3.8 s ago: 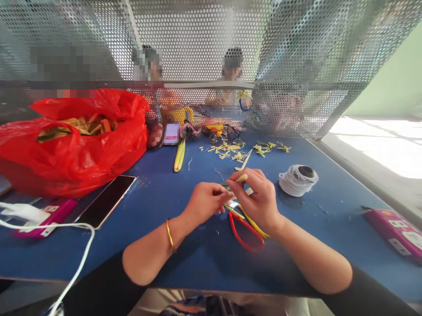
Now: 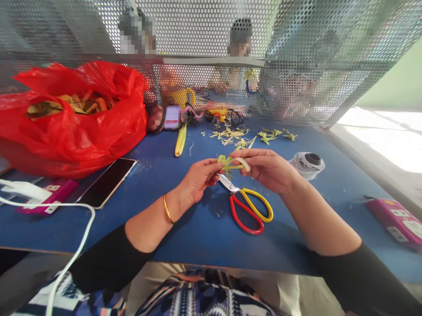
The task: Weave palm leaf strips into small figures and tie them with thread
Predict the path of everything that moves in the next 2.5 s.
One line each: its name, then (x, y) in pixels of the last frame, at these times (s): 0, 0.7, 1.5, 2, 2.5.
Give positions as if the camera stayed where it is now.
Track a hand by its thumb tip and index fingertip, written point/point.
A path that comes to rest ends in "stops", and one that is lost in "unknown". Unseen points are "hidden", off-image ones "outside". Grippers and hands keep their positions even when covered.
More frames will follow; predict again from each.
left hand: (225, 165)/(222, 164) (233, 167)/(224, 170) (231, 169)/(226, 168) stops
right hand: (241, 162)/(234, 158) (230, 158)/(234, 167) (231, 174)/(232, 179) (226, 177)/(235, 182) (229, 169)/(234, 174)

